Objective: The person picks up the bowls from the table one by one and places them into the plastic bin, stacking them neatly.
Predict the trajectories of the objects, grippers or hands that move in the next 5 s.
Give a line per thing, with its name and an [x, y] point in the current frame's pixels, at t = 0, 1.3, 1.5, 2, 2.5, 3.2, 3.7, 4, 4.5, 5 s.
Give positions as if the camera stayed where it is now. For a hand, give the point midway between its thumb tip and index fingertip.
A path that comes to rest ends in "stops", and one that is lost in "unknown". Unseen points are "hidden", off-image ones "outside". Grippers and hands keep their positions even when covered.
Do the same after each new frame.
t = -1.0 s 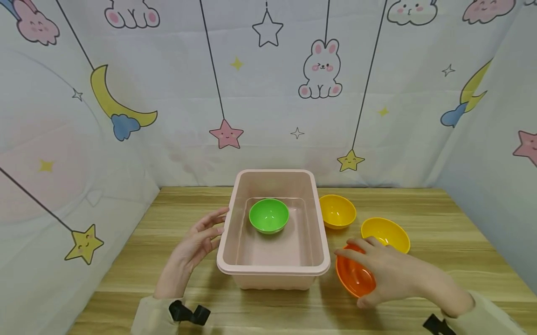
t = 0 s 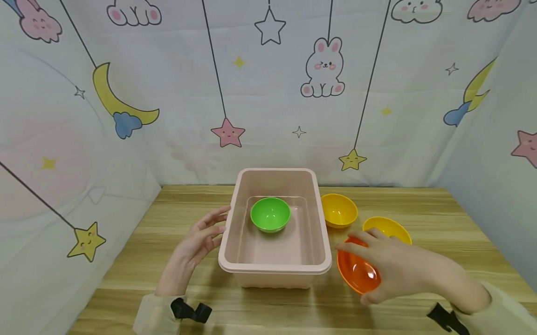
orange bowl: [360, 266] [340, 246] [339, 242] [332, 229] [322, 215] [309, 199] [299, 192] [294, 188] [283, 187] [276, 190]
right hand: [339, 271] [322, 251] [319, 247] [313, 234] [305, 219] [292, 205] [282, 196] [277, 191] [265, 190] [257, 192]

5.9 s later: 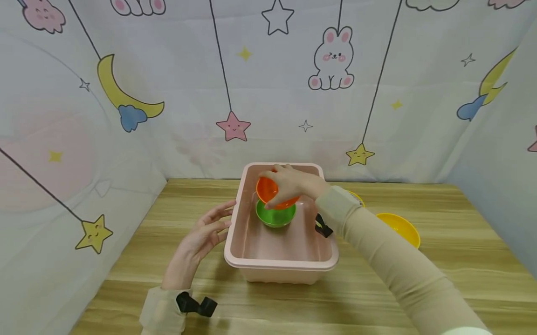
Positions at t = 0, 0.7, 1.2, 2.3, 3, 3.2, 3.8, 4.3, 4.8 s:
orange bowl: [277, 191] [275, 198] [276, 203] stops
right hand: [258, 191] [256, 196] [256, 201] [256, 206] [257, 207] [257, 206] [259, 203] [259, 202] [258, 195]

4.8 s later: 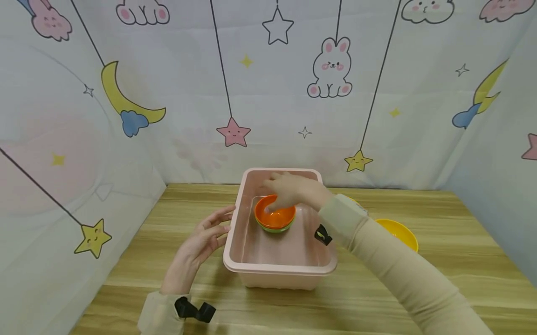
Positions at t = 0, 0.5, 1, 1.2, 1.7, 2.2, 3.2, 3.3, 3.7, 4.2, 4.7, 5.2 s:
right hand: [258, 199] [264, 193] [275, 190] [281, 187] [295, 183] [309, 183] [328, 194] [329, 195] [337, 203] [344, 209] [352, 214] [359, 218]

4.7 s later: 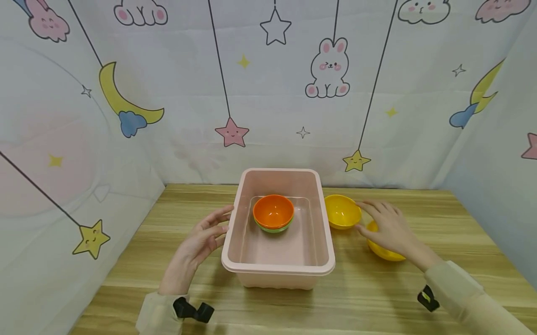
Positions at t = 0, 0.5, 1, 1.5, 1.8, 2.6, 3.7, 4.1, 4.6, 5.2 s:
right hand: [350, 214] [358, 217] [359, 221] [359, 224] [362, 227] [362, 232] [363, 230] [364, 227] [365, 225] [361, 223]

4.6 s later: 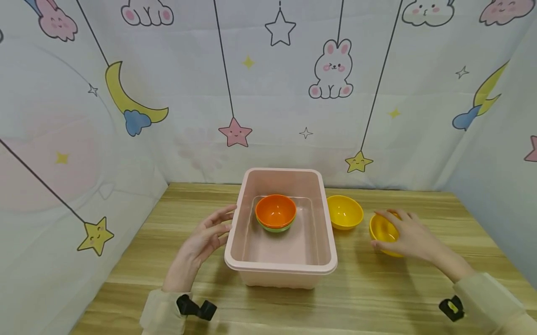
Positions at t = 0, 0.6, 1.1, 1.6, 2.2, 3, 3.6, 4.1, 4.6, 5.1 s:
yellow bowl: [392, 234] [389, 232] [387, 232] [385, 231] [381, 227] [371, 214] [362, 206] [347, 198] [328, 188] [312, 186]
right hand: [367, 226] [363, 224] [360, 224] [358, 223] [353, 221] [344, 212] [336, 204] [323, 195] [305, 186] [289, 184]

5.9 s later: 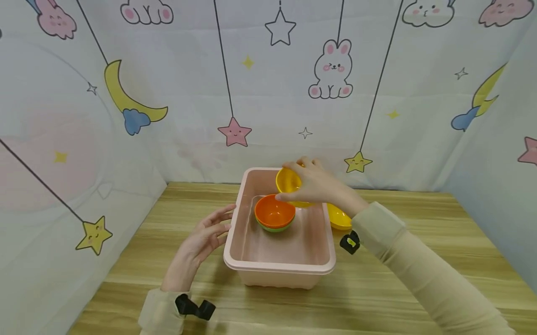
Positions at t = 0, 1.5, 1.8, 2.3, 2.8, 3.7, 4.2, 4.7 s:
yellow bowl: [296, 185] [282, 184] [279, 186] [277, 191] [278, 195] [279, 201] [277, 203] [276, 205]
right hand: [274, 181] [261, 178] [259, 181] [257, 185] [258, 190] [259, 195] [257, 199] [255, 202]

